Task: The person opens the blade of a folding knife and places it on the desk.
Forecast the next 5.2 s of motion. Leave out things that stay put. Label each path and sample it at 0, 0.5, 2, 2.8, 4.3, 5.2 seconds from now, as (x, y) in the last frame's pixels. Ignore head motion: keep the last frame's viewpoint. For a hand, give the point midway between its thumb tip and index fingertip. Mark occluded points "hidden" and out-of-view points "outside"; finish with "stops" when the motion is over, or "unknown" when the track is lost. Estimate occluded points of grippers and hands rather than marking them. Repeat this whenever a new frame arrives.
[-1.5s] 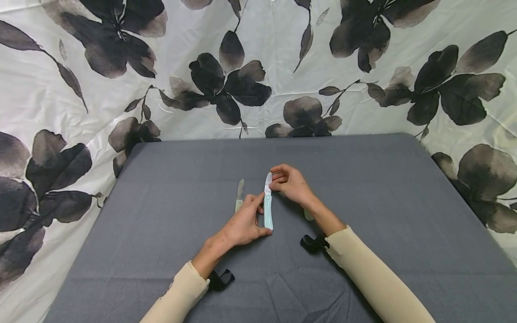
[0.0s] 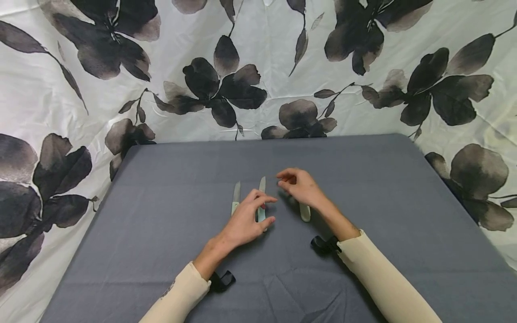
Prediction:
pale green folding knife: (305, 210) (305, 210) (297, 210) (296, 210) (291, 201) (291, 202)
left hand: (282, 210) (287, 210) (300, 211) (302, 210) (296, 197) (295, 199)
right hand: (284, 181) (298, 184) (307, 193) (305, 193) (297, 189) (297, 191)

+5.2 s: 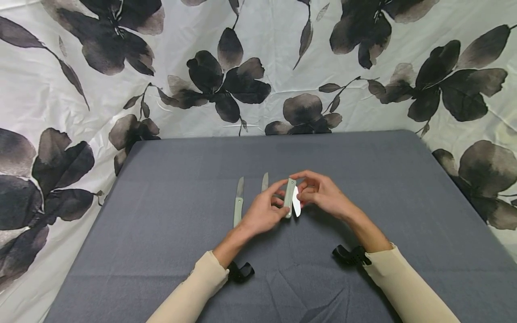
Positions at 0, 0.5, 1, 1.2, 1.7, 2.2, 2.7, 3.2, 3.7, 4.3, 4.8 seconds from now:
left hand: (296, 195) (293, 194) (291, 190) (290, 189) (289, 191) (287, 193) (287, 195) (286, 196) (285, 199) (285, 201) (286, 204)
right hand: (299, 187) (299, 187) (298, 184) (298, 186) (299, 189) (301, 190) (301, 191) (302, 192) (303, 193) (304, 196) (305, 198)

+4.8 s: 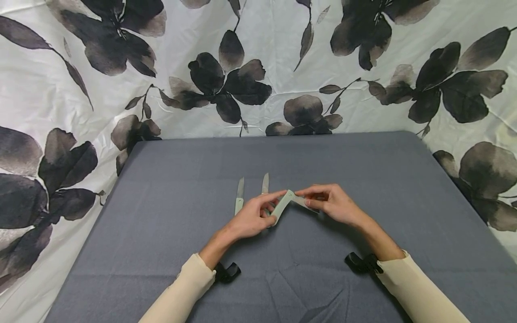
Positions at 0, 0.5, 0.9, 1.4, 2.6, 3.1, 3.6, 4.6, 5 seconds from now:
pale green folding knife: (286, 198) (287, 200) (288, 200) (288, 203) (290, 209) (290, 211) (290, 215) (297, 202) (300, 199)
left hand: (288, 205) (287, 206) (286, 206) (286, 209) (285, 213) (284, 214) (283, 217) (296, 211) (302, 212)
right hand: (307, 199) (306, 200) (308, 201) (308, 204) (310, 207) (309, 209) (309, 210) (313, 180) (315, 172)

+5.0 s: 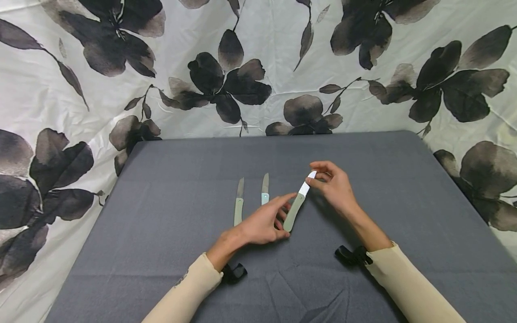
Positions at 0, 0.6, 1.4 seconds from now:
right hand: (314, 173) (310, 173) (306, 182)

